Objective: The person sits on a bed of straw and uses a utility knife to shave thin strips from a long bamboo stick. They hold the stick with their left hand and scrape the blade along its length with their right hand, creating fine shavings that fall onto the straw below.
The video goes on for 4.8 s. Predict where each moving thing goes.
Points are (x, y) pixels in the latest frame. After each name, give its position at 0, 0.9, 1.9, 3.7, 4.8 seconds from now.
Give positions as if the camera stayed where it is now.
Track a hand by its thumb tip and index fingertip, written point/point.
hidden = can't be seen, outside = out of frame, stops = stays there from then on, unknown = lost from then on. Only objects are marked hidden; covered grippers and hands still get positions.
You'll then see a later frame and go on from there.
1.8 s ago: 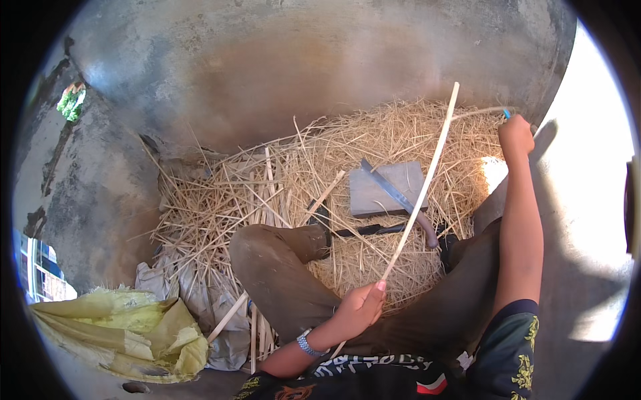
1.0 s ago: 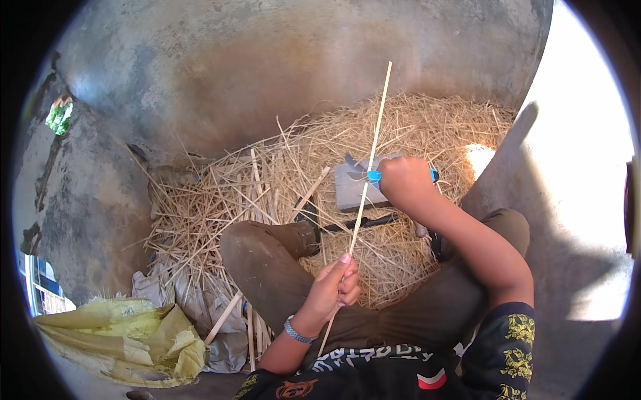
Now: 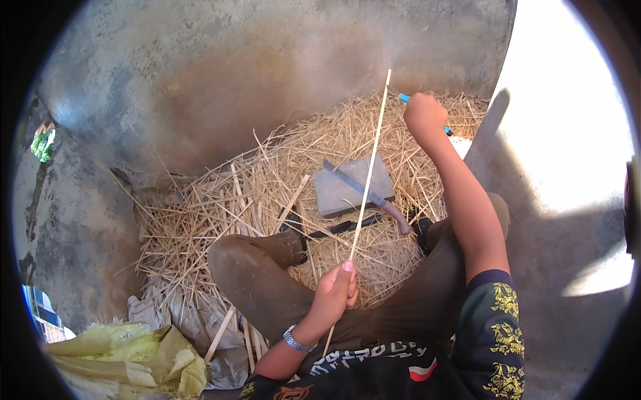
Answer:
long bamboo stick: (362, 212) (332, 217) (343, 211) (341, 211) (334, 214)
blue utility knife: (415, 106) (355, 199) (368, 173) (366, 179) (357, 209)
left hand: (347, 262)/(353, 281) (327, 257)/(333, 275) (336, 262)/(342, 282) (327, 257)/(337, 274) (322, 254)/(328, 278)
right hand: (413, 111)/(415, 114) (346, 189)/(354, 193) (363, 171)/(368, 171) (363, 181)/(365, 178) (351, 207)/(355, 205)

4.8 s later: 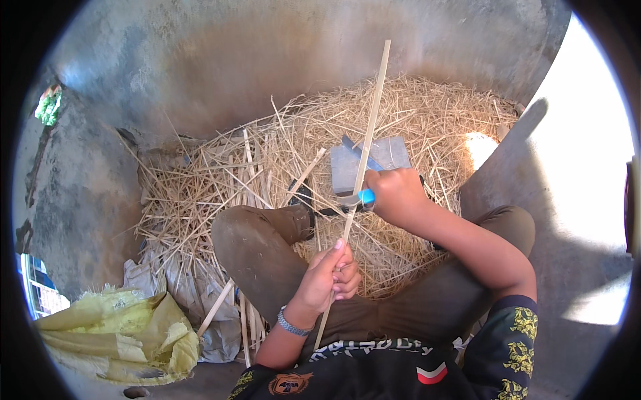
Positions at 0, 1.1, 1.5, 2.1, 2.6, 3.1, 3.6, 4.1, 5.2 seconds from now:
long bamboo stick: (356, 196) (358, 192) (372, 193) (384, 178) (351, 185) (350, 191) (362, 193) (362, 192) (351, 178)
blue utility knife: (379, 193) (383, 172) (419, 97) (445, 92) (377, 162) (378, 144) (396, 109) (394, 110) (384, 132)
left hand: (338, 238)/(341, 265) (340, 238)/(342, 265) (355, 242)/(357, 268) (353, 249)/(349, 280) (341, 239)/(354, 254) (346, 242)/(354, 257) (356, 241)/(363, 257) (352, 245)/(358, 262) (336, 222)/(342, 251)
right hand: (372, 191)/(377, 188) (381, 164)/(385, 165) (420, 96)/(420, 99) (435, 98)/(443, 106) (374, 155)/(377, 152) (378, 141)/(381, 140) (394, 117)/(393, 116) (394, 112)/(397, 114) (382, 129)/(386, 129)

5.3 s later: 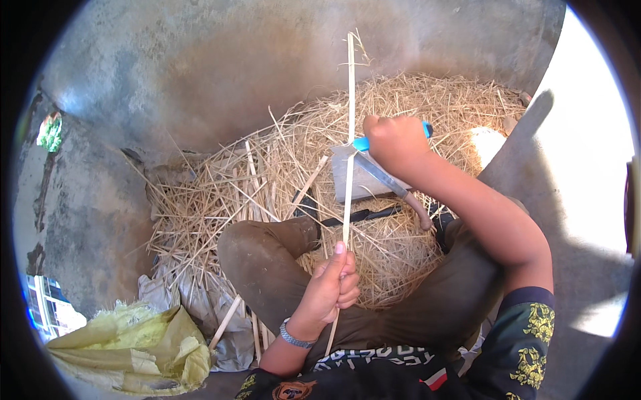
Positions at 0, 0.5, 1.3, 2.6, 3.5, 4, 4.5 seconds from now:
long bamboo stick: (348, 196) (368, 195) (356, 193) (369, 198) (375, 200) (363, 193) (323, 153)
blue utility knife: (378, 141) (410, 62) (401, 131) (429, 80) (412, 77) (418, 99) (451, 92)
left hand: (336, 242)/(342, 274) (353, 253)/(358, 283) (344, 249)/(353, 271) (350, 251)/(357, 270) (358, 256)/(363, 274) (340, 250)/(350, 269) (329, 168)/(341, 177)
right hand: (374, 135)/(379, 135) (409, 65)/(411, 68) (400, 128)/(404, 130) (430, 88)/(432, 90) (408, 86)/(409, 87) (418, 105)/(417, 94) (451, 62)/(442, 85)

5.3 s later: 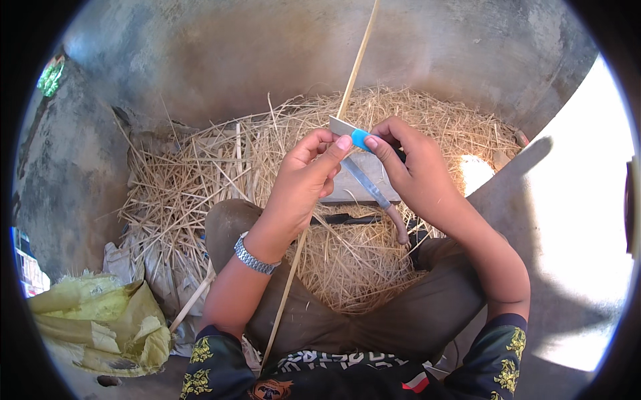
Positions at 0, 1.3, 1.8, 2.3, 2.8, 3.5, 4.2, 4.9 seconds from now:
long bamboo stick: (322, 168) (329, 188) (343, 188) (346, 188) (349, 196) (347, 193) (345, 191) (348, 170)
blue utility knife: (373, 145) (378, 142) (384, 138) (384, 151) (400, 135) (392, 144) (441, 94) (388, 114)
left hand: (346, 141)/(346, 144) (336, 161)/(343, 176) (344, 171)/(346, 193) (345, 177)/(348, 200) (347, 188)/(348, 212) unknown
right hand: (373, 143)/(378, 142) (368, 144)/(383, 149) (373, 138)/(390, 136) (382, 139)/(397, 136) (394, 138)/(407, 139) (393, 131)/(407, 132) (441, 94)/(446, 108) (374, 114)/(397, 114)

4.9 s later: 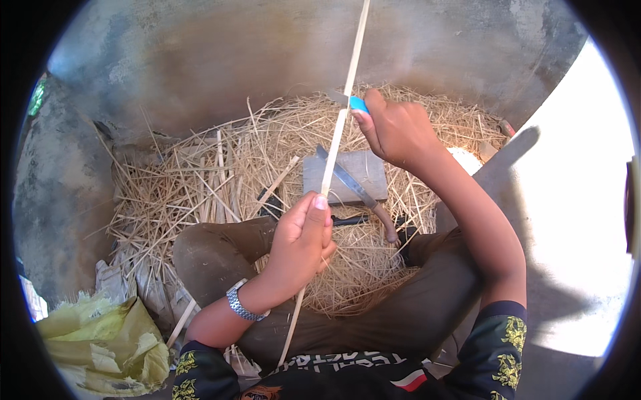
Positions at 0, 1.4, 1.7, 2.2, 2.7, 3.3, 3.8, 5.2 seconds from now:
long bamboo stick: (329, 175) (308, 185) (327, 204) (317, 193) (316, 193) (335, 200) (342, 191) (352, 207)
blue utility knife: (368, 113) (358, 129) (434, 83) (378, 130) (341, 185) (370, 129) (373, 135) (460, 88)
left hand: (321, 197)/(327, 224) (317, 193)/(309, 198) (333, 212)/(324, 218) (312, 191)/(318, 206) (309, 190)/(308, 217) (325, 212)/(324, 240) (332, 214)/(331, 245) (345, 237)/(338, 257)
right hand: (353, 114)/(377, 113) (357, 127)/(379, 129) (431, 83)/(439, 99) (369, 134)/(384, 139) (334, 191)/(350, 178) (363, 132)/(380, 134) (370, 134)/(387, 130) (459, 91)/(458, 101)

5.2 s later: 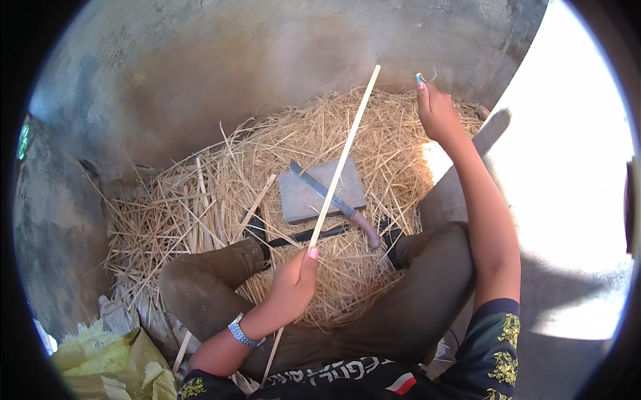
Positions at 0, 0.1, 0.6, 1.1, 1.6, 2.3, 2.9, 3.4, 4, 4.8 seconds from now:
long bamboo stick: (320, 222) (323, 222) (296, 212) (275, 207) (321, 230) (292, 206) (308, 212) (293, 216) (349, 224) (298, 216)
blue utility knife: (421, 82) (394, 94) (319, 186) (304, 148) (416, 94) (317, 186) (341, 156) (320, 172) (443, 82) (326, 176)
left hand: (315, 252)/(313, 272) (317, 251)/(315, 271) (294, 237)/(300, 259) (278, 225)/(285, 245) (307, 245)/(303, 276) (291, 225)/(299, 244) (300, 242)/(307, 264) (289, 242)/(298, 270) (328, 275)/(329, 297) (304, 252)/(307, 273)
right hand: (419, 85)/(421, 95) (394, 95)/(397, 106) (313, 192)/(333, 180) (297, 158)/(316, 143) (416, 90)/(420, 104) (308, 183)/(328, 168) (334, 160)/(348, 154) (312, 181)/(329, 168) (438, 79)/(437, 92) (324, 170)/(344, 161)

